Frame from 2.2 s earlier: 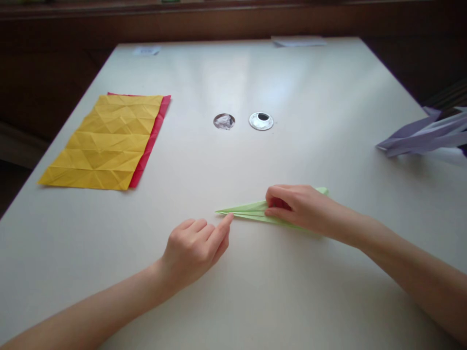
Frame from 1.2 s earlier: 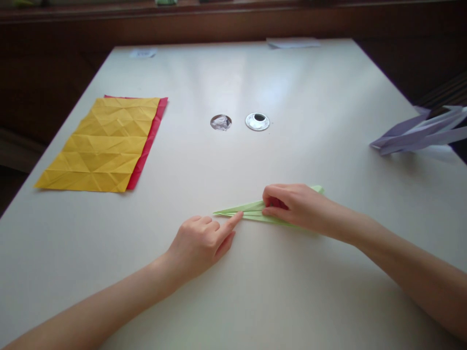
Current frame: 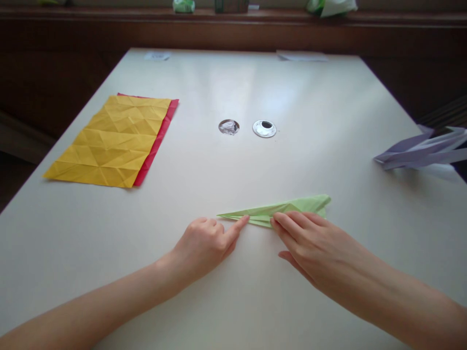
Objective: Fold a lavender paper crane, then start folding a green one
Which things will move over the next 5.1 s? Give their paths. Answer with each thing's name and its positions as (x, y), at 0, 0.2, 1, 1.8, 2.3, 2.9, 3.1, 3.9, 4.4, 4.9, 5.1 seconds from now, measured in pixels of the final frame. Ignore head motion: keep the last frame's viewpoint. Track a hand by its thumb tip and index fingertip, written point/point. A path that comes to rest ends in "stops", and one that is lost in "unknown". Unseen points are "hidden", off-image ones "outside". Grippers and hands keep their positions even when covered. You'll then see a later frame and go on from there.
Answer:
left hand: (230, 233)/(245, 218) (231, 233)/(245, 218) (232, 233)/(245, 219) (235, 234)/(246, 219) (229, 237)/(243, 223) (225, 243)/(240, 226) (226, 245)/(240, 226) (224, 242)/(240, 223) stops
right hand: (280, 245)/(271, 237) (281, 234)/(274, 230) (258, 208)/(255, 215) (260, 214)/(256, 219) (261, 219)/(261, 227) (260, 219)/(259, 227) (261, 219)/(259, 226) (261, 219)/(259, 227) (261, 218)/(259, 226) (260, 219)/(253, 222) (261, 219)/(256, 225)

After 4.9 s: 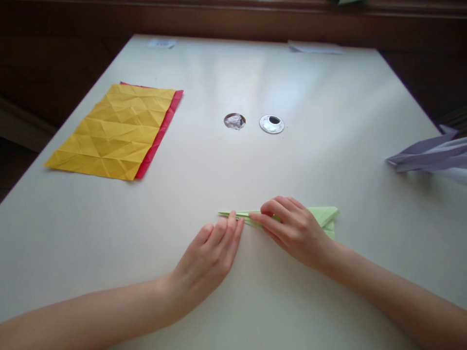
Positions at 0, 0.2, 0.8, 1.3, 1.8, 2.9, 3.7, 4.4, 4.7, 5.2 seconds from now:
left hand: (224, 242)/(242, 222) (224, 241)/(243, 221) (224, 237)/(243, 220) (223, 239)/(242, 220) (225, 239)/(243, 221) (230, 241)/(243, 225) (233, 239)/(249, 223) stops
right hand: (264, 218)/(256, 221) (265, 218)/(259, 224) (266, 218)/(260, 223) (266, 218)/(260, 223) (265, 218)/(261, 224) (264, 220)/(263, 227) (265, 218)/(261, 223) (267, 221)/(263, 228) (266, 220)/(264, 228) (275, 224)/(267, 226)

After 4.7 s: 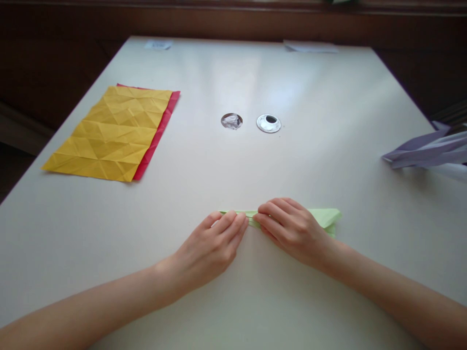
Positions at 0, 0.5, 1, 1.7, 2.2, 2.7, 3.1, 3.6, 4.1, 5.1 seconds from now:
light green folded origami paper: (286, 219) (284, 220) (284, 226) (285, 227) (284, 227) (284, 228) (284, 225) (293, 219) (289, 224) (290, 224)
left hand: (234, 238)/(249, 223) (234, 239)/(249, 223) (238, 239)/(251, 224) (253, 242)/(267, 228) (253, 244)/(267, 228) (253, 243)/(267, 229) (255, 246)/(269, 231) (263, 254)/(267, 241) (261, 256)/(271, 239) (260, 255)/(272, 239)
right hand: (264, 219)/(262, 226) (273, 222)/(265, 224) (288, 224)/(281, 227) (292, 226)/(288, 229) (295, 226)/(292, 233) (295, 229)/(293, 236) (301, 230)/(291, 231) (271, 266)/(265, 231) (273, 278)/(286, 227) (286, 260)/(300, 219)

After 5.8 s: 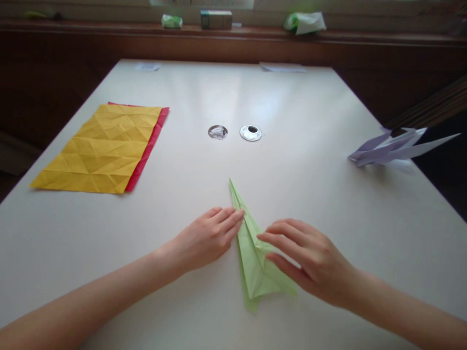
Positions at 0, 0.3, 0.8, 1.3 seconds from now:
right hand: (268, 254)/(257, 240) (259, 210)/(242, 206) (252, 195)/(236, 193) (249, 192)/(234, 189)

